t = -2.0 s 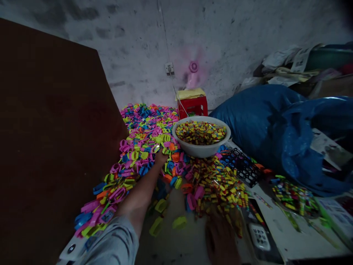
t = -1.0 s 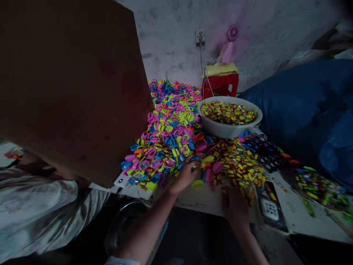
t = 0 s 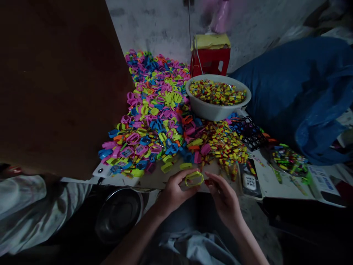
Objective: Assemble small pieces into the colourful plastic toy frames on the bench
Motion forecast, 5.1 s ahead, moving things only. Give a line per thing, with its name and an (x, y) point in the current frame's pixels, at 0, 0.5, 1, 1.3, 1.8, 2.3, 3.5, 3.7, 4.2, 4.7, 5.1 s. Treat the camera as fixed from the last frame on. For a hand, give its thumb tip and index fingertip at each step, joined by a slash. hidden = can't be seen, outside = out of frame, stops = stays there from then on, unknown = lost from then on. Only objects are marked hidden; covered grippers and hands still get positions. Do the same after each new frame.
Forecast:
yellow plastic toy frame: (194, 179) (192, 183) (175, 176) (116, 132) hidden hidden hidden hidden hidden hidden hidden
yellow plastic toy frame: (186, 166) (186, 166) (186, 166) (186, 166) (186, 166) (187, 177) (191, 189) (190, 191) (122, 133) hidden hidden
small yellow-red piece: (208, 181) (208, 182) (189, 178) hidden hidden hidden hidden hidden hidden hidden hidden
small yellow-red piece: hidden hidden hidden hidden (203, 183) (193, 198) (205, 194) (201, 195) hidden hidden hidden
left hand: (199, 187)/(197, 171) (200, 192)/(197, 177) (181, 179)/(180, 172) (124, 133)/(115, 126) (185, 169)/(185, 167) (188, 175)/(185, 169) (203, 198)/(198, 184) (201, 199)/(196, 190) (132, 133)/(122, 126) (197, 157)/(196, 154) (201, 163)/(200, 161)
right hand: (210, 185)/(205, 177) (207, 189)/(205, 184) (204, 189)/(207, 180) (224, 184)/(214, 178) (205, 185)/(201, 182) (198, 201)/(192, 196) (208, 199)/(204, 198) (201, 201)/(202, 206) (221, 179)/(219, 171) (212, 171)/(210, 164) (211, 171)/(211, 168)

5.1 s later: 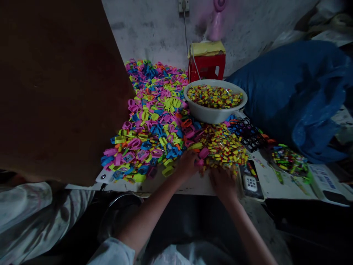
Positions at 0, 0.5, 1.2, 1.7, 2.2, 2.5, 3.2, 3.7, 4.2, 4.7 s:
pink plastic toy frame: (200, 162) (191, 173) (192, 185) (183, 186) hidden hidden hidden hidden hidden hidden
blue plastic toy frame: hidden hidden hidden hidden hidden hidden hidden (196, 181) (197, 187) (196, 188)
small yellow-red piece: hidden (210, 167) (205, 183) (199, 189) hidden hidden hidden hidden hidden hidden
small yellow-red piece: hidden hidden hidden hidden hidden hidden (210, 182) (207, 193) (214, 193) (209, 189)
left hand: (202, 166)/(200, 163) (199, 178)/(192, 169) (203, 194)/(199, 177) (192, 188)/(189, 183) (136, 142)/(128, 134) (171, 162)/(171, 158) (182, 158)/(185, 156) (197, 191)/(192, 174) (211, 198)/(205, 180) (210, 198)/(202, 179)
right hand: (212, 174)/(211, 170) (212, 169)/(212, 166) (209, 190)/(203, 185) (201, 195)/(202, 188) (223, 186)/(220, 182) (221, 180)/(222, 179) (213, 185)/(209, 180) (204, 199)/(199, 189) (215, 197)/(210, 191) (212, 196)/(206, 188)

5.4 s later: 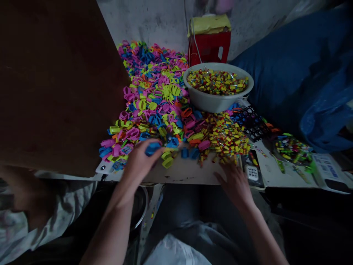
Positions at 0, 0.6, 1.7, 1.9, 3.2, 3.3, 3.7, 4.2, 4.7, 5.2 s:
blue plastic toy frame: (153, 149) (115, 130) (115, 130) (115, 130) (115, 130) (115, 130) (115, 130) hidden hidden hidden
blue plastic toy frame: (194, 153) (194, 153) (204, 173) (204, 174) (198, 182) (197, 183) (137, 143) hidden hidden hidden
blue plastic toy frame: (185, 153) (185, 153) (185, 153) (185, 153) (185, 153) (185, 153) (185, 153) (185, 153) (191, 157) (197, 174)
small yellow-red piece: hidden (213, 168) (220, 176) (218, 175) (212, 189) (210, 190) (153, 140) hidden hidden hidden
small yellow-red piece: hidden hidden hidden hidden hidden hidden hidden (211, 169) (209, 177) (214, 177)
left hand: (164, 149)/(158, 142) (191, 152)/(191, 148) (209, 183)/(208, 165) (209, 183)/(208, 166) (205, 191)/(204, 176) (205, 190)/(203, 177) (145, 144)/(139, 137) (174, 147)/(178, 143) (194, 163)/(192, 159) (206, 184)/(203, 167)
right hand: (214, 173)/(217, 163) (215, 174)/(213, 168) (223, 181)/(217, 174) (222, 182)/(216, 173) (208, 192)/(208, 186) (207, 192)/(207, 190) (218, 165)/(213, 159) (212, 171)/(209, 170) (211, 179)/(208, 177) (213, 182)/(213, 178)

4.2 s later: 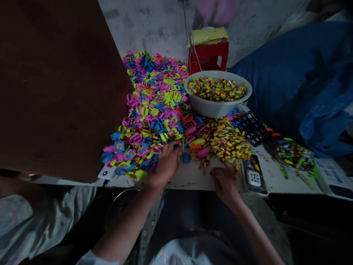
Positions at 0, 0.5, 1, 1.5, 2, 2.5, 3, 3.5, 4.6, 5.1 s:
blue plastic toy frame: (186, 158) (193, 162) (199, 180) (198, 184) (181, 177) hidden hidden hidden hidden hidden
pink plastic toy frame: (203, 152) (203, 152) (203, 152) (203, 152) (203, 152) (203, 152) (206, 154) (210, 177) (197, 193) (184, 190)
small yellow-red piece: (213, 174) (211, 183) (216, 183) (212, 186) (195, 183) hidden hidden hidden hidden hidden
small yellow-red piece: hidden hidden hidden hidden hidden hidden (217, 178) (222, 178) (212, 196) (199, 196)
left hand: (176, 152)/(180, 148) (196, 168)/(194, 164) (209, 190)/(205, 173) (208, 190)/(203, 178) (189, 181)/(186, 171) (152, 139)/(148, 134) (206, 156)/(203, 157) (211, 185)/(207, 171) (205, 198)/(204, 189) (193, 193)/(193, 186)
right hand: (215, 177)/(211, 175) (213, 185)/(210, 183) (216, 188)/(215, 184) (209, 192)/(208, 189) (199, 188)/(199, 179) (211, 178)/(211, 179) (219, 182)/(215, 178) (223, 182)/(221, 178) (211, 201)/(209, 201) (196, 196)/(197, 196)

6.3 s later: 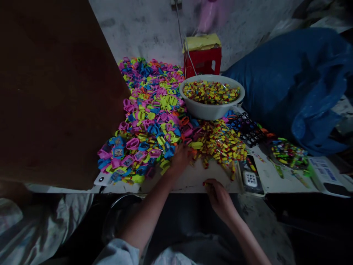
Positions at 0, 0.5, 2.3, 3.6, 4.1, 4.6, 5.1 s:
orange plastic toy frame: (193, 153) (198, 184) (104, 142) stops
yellow plastic toy frame: (196, 145) (196, 145) hidden (200, 185) (196, 185) (196, 186) (194, 191)
small yellow-red piece: hidden hidden (200, 187) (216, 187) (209, 199) (211, 187) (209, 198)
left hand: (193, 154)/(193, 155) (203, 195)/(200, 173) unknown
right hand: (208, 187)/(205, 185) (214, 190)/(213, 188) (202, 189)/(198, 188) (220, 191)/(215, 184) (205, 200)/(207, 200) (213, 192)/(210, 189) (206, 199)/(207, 202)

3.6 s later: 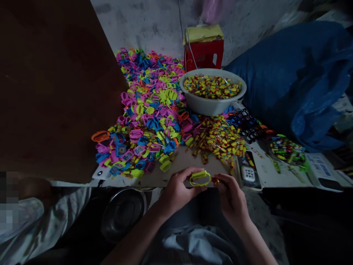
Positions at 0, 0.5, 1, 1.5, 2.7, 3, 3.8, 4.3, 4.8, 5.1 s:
yellow plastic toy frame: (200, 178) (196, 178) (196, 179) (193, 185) (109, 141) (109, 141) (109, 141) (109, 141) (109, 141) hidden
pink plastic toy frame: hidden hidden hidden hidden hidden (188, 140) (192, 173) (193, 178) (188, 185) (121, 140)
small yellow-red piece: (216, 180) (208, 192) (211, 181) (207, 191) hidden hidden hidden hidden hidden hidden
small yellow-red piece: hidden hidden hidden hidden (204, 164) (205, 163) (209, 172) (207, 178) (199, 190) (137, 132)
left hand: (206, 189)/(203, 170) (203, 186)/(199, 172) (201, 188)/(200, 171) (202, 194)/(201, 183) unknown
right hand: (219, 184)/(214, 178) (204, 193)/(206, 193) (213, 185)/(209, 183) (205, 192)/(206, 195) (207, 171)/(205, 165) (209, 173)/(203, 167) (211, 175)/(208, 170) (209, 183)/(204, 181) (199, 190)/(199, 189) (208, 178)/(208, 178)

